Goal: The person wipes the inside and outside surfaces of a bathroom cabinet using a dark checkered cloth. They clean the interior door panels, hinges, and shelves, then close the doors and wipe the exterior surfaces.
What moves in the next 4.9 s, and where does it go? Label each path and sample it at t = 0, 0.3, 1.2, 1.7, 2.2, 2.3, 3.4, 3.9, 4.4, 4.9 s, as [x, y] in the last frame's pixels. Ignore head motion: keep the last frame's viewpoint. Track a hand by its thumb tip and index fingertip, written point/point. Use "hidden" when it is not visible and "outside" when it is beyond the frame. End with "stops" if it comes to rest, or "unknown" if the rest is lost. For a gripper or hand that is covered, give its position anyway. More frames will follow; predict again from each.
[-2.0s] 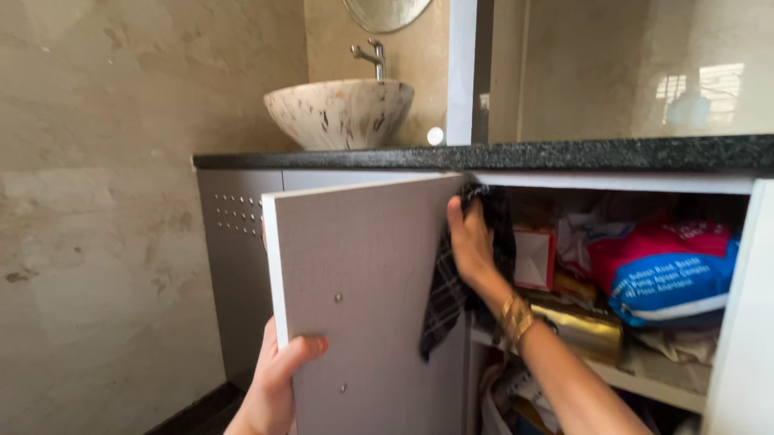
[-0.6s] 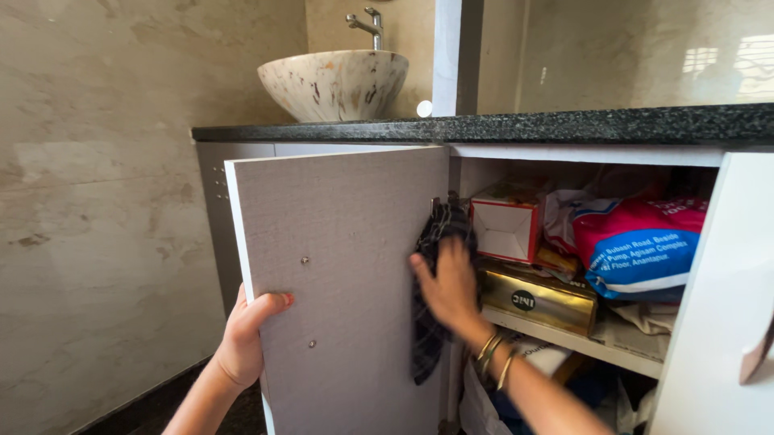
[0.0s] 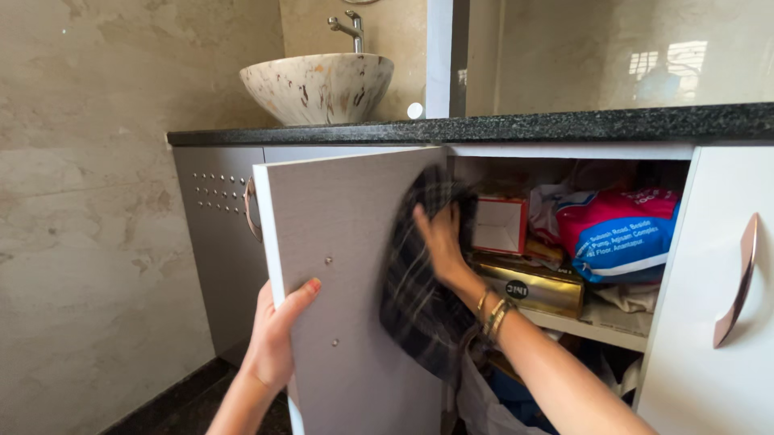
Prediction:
dark checkered cloth: [421, 278] [354, 270] [314, 329] [280, 285] [317, 415] [316, 380] [375, 357] [362, 357] [381, 320] [416, 291]
grey cabinet door: [360, 320] [365, 336] [369, 351] [345, 381] [346, 336] [359, 328] [360, 315] [346, 321] [354, 302] [343, 324]
left hand: [308, 293]/[320, 282] [265, 274]/[313, 258] [178, 294]/[287, 261] [131, 262]/[245, 229] [206, 257]/[270, 240] [248, 263]/[279, 279] [335, 289]/[353, 243] [468, 375]/[463, 360] [427, 303]/[400, 280] [325, 288]/[267, 275]
right hand: [414, 216]/[430, 188] [336, 230]/[368, 178] [259, 319]/[279, 276] [235, 221]/[249, 185] [263, 434]/[276, 394] [284, 368]/[303, 352] [383, 312]/[382, 309] [377, 319]/[386, 320] [380, 290]/[408, 271] [427, 241]/[433, 244]

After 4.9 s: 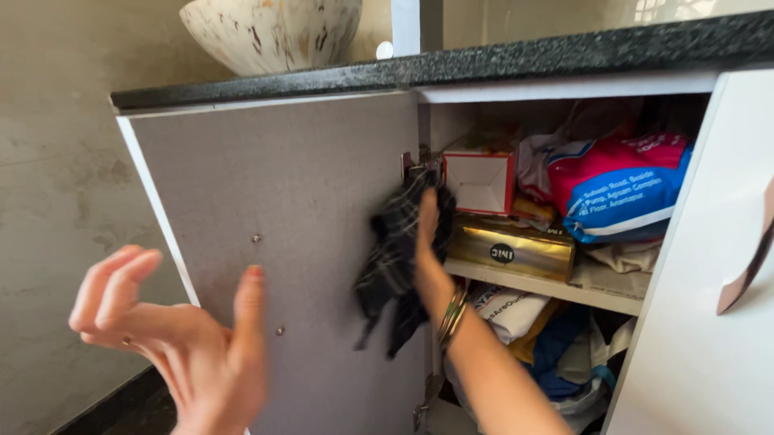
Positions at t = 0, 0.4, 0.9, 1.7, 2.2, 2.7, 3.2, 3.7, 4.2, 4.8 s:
dark checkered cloth: [399, 256] [406, 356] [398, 257] outside outside [373, 342] [394, 275] [209, 330] outside [241, 344]
grey cabinet door: [321, 296] [319, 293] [313, 297] [313, 318] [309, 322] [292, 324] [295, 309] [298, 338] [293, 307] [295, 323]
left hand: [256, 273]/[154, 264] [243, 275]/[157, 261] [251, 277]/[176, 248] [250, 286]/[179, 264] [244, 287]/[176, 267] [192, 314]/[176, 259] [171, 322]/[190, 264] [101, 327]/[188, 248] [1, 318]/[150, 249] outside/[92, 341]
right hand: [408, 200]/[416, 203] [404, 298]/[418, 296] [417, 205]/[436, 205] outside/[413, 432] [474, 398]/[441, 372] [401, 288]/[406, 257] [398, 240]/[425, 210] [191, 269]/[264, 178] [199, 420]/[250, 357] [245, 310]/[290, 246]

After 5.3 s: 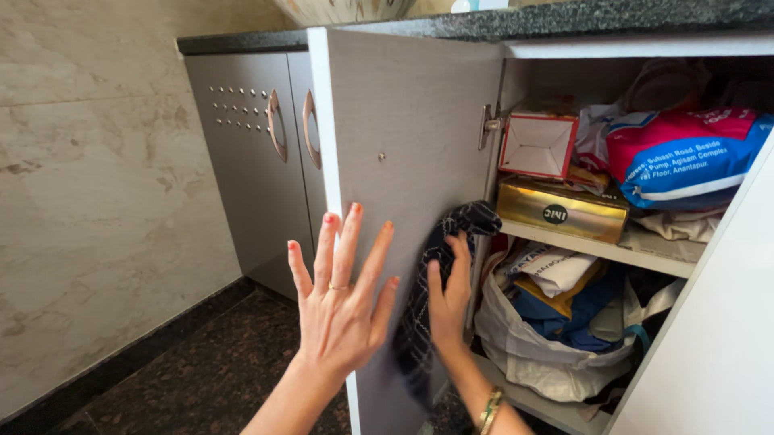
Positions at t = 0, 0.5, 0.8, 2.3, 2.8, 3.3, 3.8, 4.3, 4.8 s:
dark checkered cloth: [429, 290] [440, 291] [477, 249] [457, 316] [473, 232] [455, 360] [454, 380] [459, 372] [455, 402]
grey cabinet door: [411, 224] [415, 219] [411, 219] [410, 215] [405, 216] [404, 230] [404, 252] [396, 277] [396, 282]
left hand: [391, 282]/[385, 229] [387, 281]/[394, 236] [386, 284]/[392, 240] [431, 309]/[436, 272] [431, 324]/[426, 301] [425, 327]/[420, 311] [409, 330]/[422, 307] [376, 388]/[331, 357] [379, 387]/[356, 359]
right hand: [430, 265]/[452, 236] [449, 299]/[467, 264] [468, 237]/[511, 220] [474, 275]/[476, 269] [486, 201]/[494, 183] [469, 316]/[470, 310] [458, 346]/[465, 317] [462, 363]/[465, 334] [462, 369]/[474, 334]

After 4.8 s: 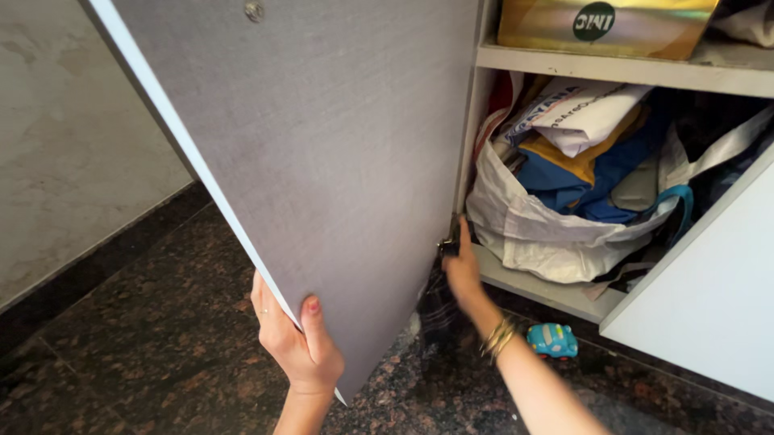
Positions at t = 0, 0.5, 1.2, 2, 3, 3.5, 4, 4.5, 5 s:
dark checkered cloth: [440, 300] [429, 321] [433, 230] [362, 281] [313, 402] [348, 311] [336, 280] [356, 376] [432, 226]
grey cabinet door: [333, 121] [342, 129] [332, 18] [336, 48] [293, 60] [326, 90] [334, 87] [335, 88] [341, 98]
left hand: [310, 293]/[277, 254] [307, 290]/[292, 257] [206, 284]/[239, 218] [234, 277]/[292, 244] [112, 348]/[219, 279] [209, 323]/[235, 249] [244, 315]/[281, 254] [251, 318]/[300, 287] [274, 343]/[299, 291]
right hand: [450, 263]/[466, 221] [432, 301]/[440, 258] [447, 190]/[477, 166] [337, 279]/[363, 223] [282, 434]/[294, 394] [349, 273]/[389, 242] [309, 289]/[354, 238] [372, 329]/[400, 313] [457, 170]/[464, 157]

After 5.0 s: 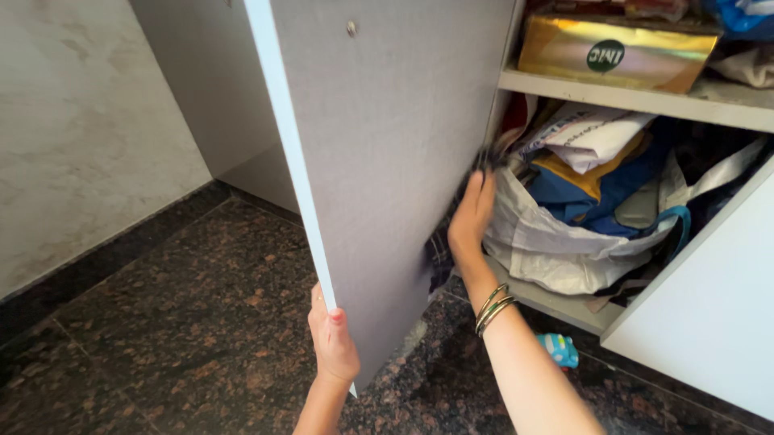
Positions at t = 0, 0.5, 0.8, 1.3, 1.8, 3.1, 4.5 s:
dark checkered cloth: [453, 224] [433, 308] [408, 355] [389, 364] [337, 239] [461, 359] outside
grey cabinet door: [393, 109] [391, 134] [389, 144] [393, 146] [359, 131] [382, 115] [370, 103]
white cabinet door: [708, 302] [708, 302] [708, 302] [708, 302] [708, 302] [708, 302] outside
left hand: [333, 309]/[343, 273] [341, 303]/[350, 275] [341, 306]/[351, 276] [335, 313]/[342, 273] [241, 312]/[287, 263] [318, 342]/[311, 359] outside
right hand: [478, 173]/[483, 164] [457, 258]/[454, 257] [426, 308]/[437, 299] [411, 330]/[420, 319] [315, 282]/[326, 228] [475, 324]/[476, 299] outside

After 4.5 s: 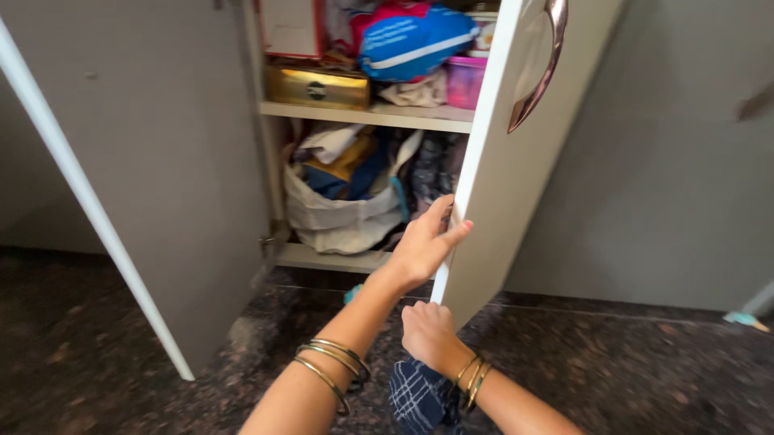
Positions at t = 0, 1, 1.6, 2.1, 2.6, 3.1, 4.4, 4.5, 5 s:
dark checkered cloth: [421, 396] [610, 154] [544, 174] [535, 165] [532, 171] [531, 163] [534, 64] [535, 56] [528, 34]
white cabinet door: [526, 139] [694, 134] [635, 116] [637, 127] [636, 122] [664, 94] stops
left hand: [466, 226]/[455, 199] [448, 212]/[446, 179] [413, 138]/[410, 112] [412, 126]/[412, 100] [413, 146]/[411, 140] [516, 101]/[511, 99] [452, 101]/[465, 92] [444, 101]/[472, 83] [453, 106]/[476, 75]
right hand: [412, 325]/[413, 324] [593, 139]/[617, 130] [548, 188]/[564, 138] [547, 156]/[543, 121] [536, 174]/[528, 136] [529, 174]/[531, 153] [521, 51]/[527, 21] [522, 45]/[530, 11] [515, 12]/outside

